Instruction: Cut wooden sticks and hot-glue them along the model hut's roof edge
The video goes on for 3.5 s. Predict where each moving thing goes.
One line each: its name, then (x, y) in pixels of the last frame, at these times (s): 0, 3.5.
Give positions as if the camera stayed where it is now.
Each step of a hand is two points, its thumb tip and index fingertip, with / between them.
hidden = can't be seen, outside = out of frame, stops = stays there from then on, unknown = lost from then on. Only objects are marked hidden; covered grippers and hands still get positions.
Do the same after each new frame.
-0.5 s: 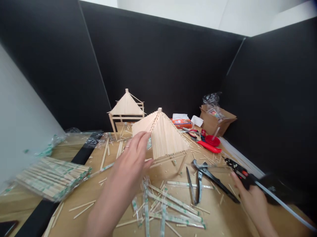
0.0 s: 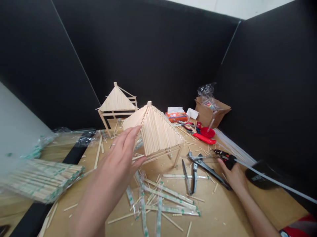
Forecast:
left hand: (142, 154)/(141, 128) (170, 201)/(174, 197)
right hand: (220, 159)/(227, 162) (243, 167)/(248, 194)

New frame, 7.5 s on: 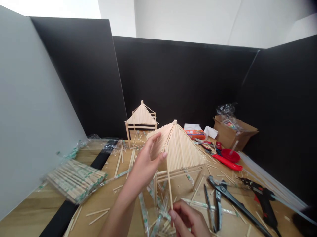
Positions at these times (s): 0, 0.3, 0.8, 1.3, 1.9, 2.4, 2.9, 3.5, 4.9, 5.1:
black pen: (208, 205) (208, 205) (208, 205) (210, 206) (220, 191) (204, 202) stops
wooden stick: (169, 181) (170, 184) (172, 182) (173, 184) (172, 188) stops
right hand: (170, 210)/(170, 221) (174, 215)/(172, 222) (235, 205)/(225, 200) (209, 195)/(207, 202) (195, 177)/(189, 174) (180, 180)/(181, 182) (178, 179)/(178, 181) stops

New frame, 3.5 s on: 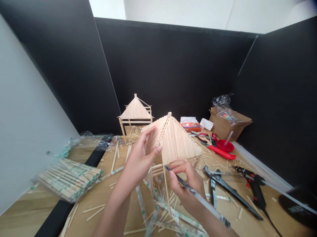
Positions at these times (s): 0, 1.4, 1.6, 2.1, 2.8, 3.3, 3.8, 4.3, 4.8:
black-handled metal pliers: (216, 179) (216, 179) (216, 179) (216, 179) (216, 179) (216, 179) (216, 179) (220, 179) (223, 205)
black pen: (196, 195) (196, 194) (196, 194) (184, 200) (197, 199) stops
wooden stick: (165, 182) (166, 181) (166, 181) (166, 182) (169, 172) (209, 194) (229, 188) (246, 203) (260, 209)
left hand: (162, 145)/(157, 129) (163, 145)/(157, 129) (162, 145)/(157, 129) (161, 145)/(158, 130) (162, 149)/(159, 133) (174, 201)/(200, 191) (187, 194)/(203, 194) (198, 189)/(198, 196) (200, 184)/(205, 196)
right hand: (173, 173)/(174, 174) (173, 172)/(173, 174) (172, 171)/(172, 173) (186, 195)/(174, 189) (179, 192)/(173, 191) (244, 212)/(231, 203) (235, 192)/(251, 178) (224, 193)/(227, 184) (241, 226)/(229, 199)

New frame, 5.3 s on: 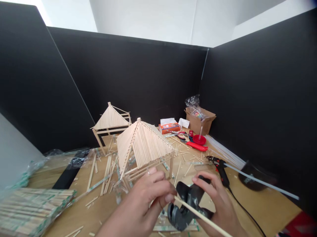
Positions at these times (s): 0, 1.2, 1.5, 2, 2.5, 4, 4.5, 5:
black-handled metal pliers: (189, 203) (190, 203) (196, 185) (201, 193) (198, 192) (197, 189) (196, 188) (197, 184)
wooden stick: (201, 215) (206, 215) (217, 172) (201, 174) (197, 173) hidden hidden (191, 189)
left hand: (170, 192)/(167, 208) (183, 196)/(179, 214) (195, 189)/(189, 194) (197, 185)/(195, 197) (196, 191)/(196, 191) unknown
right hand: (199, 198)/(194, 181) (198, 194)/(196, 181) (210, 194)/(203, 179) (206, 203)/(207, 207) (205, 210)/(210, 208) (201, 201)/(204, 203) (202, 202)/(209, 207) (204, 196)/(204, 201)

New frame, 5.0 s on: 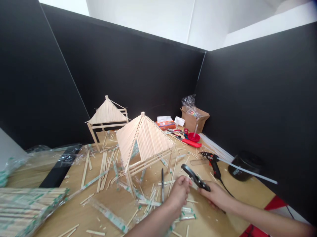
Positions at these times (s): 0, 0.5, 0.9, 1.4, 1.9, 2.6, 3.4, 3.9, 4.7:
black-handled metal pliers: (194, 177) (188, 171) stops
wooden stick: (188, 181) (164, 166) (144, 167) (144, 152) (141, 153) stops
left hand: (193, 177)/(196, 180) (158, 173)/(178, 170) (137, 167)/(153, 167) (136, 169)/(131, 139) (136, 166)/(135, 142) (133, 161)/(134, 142) (130, 163)/(136, 143) stops
right hand: (199, 187)/(199, 192) (192, 177)/(193, 166) (168, 177)/(165, 176) (151, 161)/(151, 167) (145, 162)/(144, 169) (146, 160)/(144, 166) (149, 172)/(148, 180) (146, 176)/(145, 183) (150, 179)/(149, 186)

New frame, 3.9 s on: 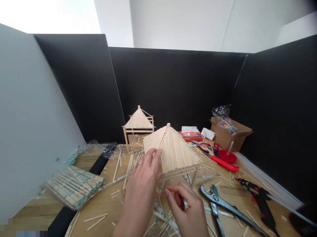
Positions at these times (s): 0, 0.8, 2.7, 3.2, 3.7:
black hot glue gun: (259, 195) (259, 195) (236, 192) (194, 194) (190, 197)
right hand: (167, 190)/(165, 196) (171, 193)/(169, 201) (225, 198)/(222, 196) (188, 202)/(187, 199) (183, 200)/(186, 197)

